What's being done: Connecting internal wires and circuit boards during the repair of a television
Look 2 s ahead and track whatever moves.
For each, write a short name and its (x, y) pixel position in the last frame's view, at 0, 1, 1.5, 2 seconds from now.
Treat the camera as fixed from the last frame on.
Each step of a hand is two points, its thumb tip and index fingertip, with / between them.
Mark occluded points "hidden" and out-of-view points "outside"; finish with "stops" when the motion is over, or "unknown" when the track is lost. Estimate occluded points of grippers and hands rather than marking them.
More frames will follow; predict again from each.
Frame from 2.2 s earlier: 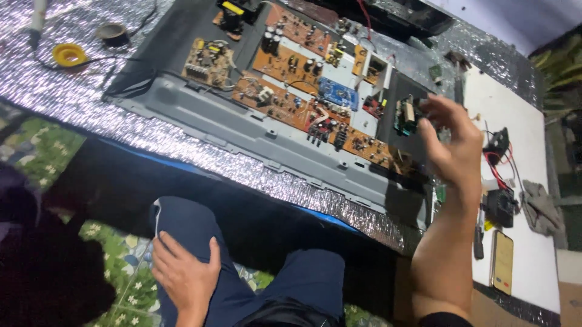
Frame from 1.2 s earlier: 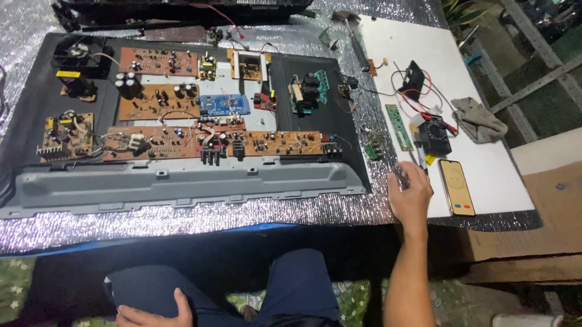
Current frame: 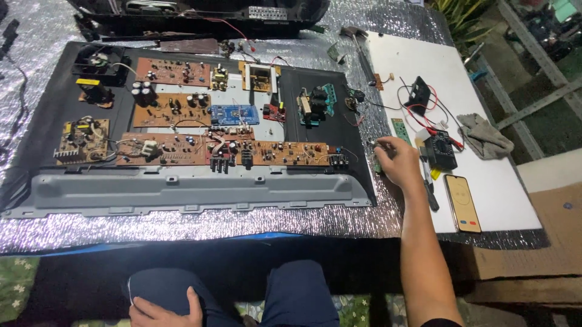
right hand: (379, 151)/(378, 140) (332, 125)/(339, 92) (321, 117)/(325, 81) (408, 173)/(414, 160)

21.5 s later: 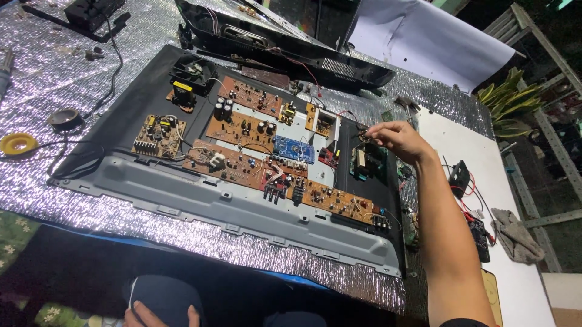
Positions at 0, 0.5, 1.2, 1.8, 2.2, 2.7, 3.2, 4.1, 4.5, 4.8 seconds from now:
right hand: (376, 134)/(371, 132) (374, 138)/(376, 140) (370, 144)/(372, 143) (380, 140)/(381, 145) (380, 141)/(382, 146) (369, 147)/(368, 145) (374, 142)/(374, 126) (382, 149)/(378, 131) (380, 153)/(376, 132) (377, 154)/(372, 141)

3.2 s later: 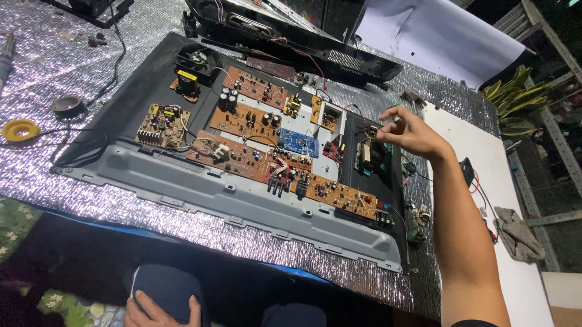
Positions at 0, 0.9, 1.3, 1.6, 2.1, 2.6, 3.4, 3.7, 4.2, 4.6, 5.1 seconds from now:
right hand: (382, 137)/(382, 121) (390, 144)/(386, 126) (388, 148)/(384, 128) (384, 149)/(379, 137) (388, 140)/(389, 138) (371, 118)/(362, 107) (372, 123)/(366, 118) (372, 127)/(368, 119) (372, 124)/(365, 123) (380, 136)/(364, 122) (376, 138)/(367, 129)

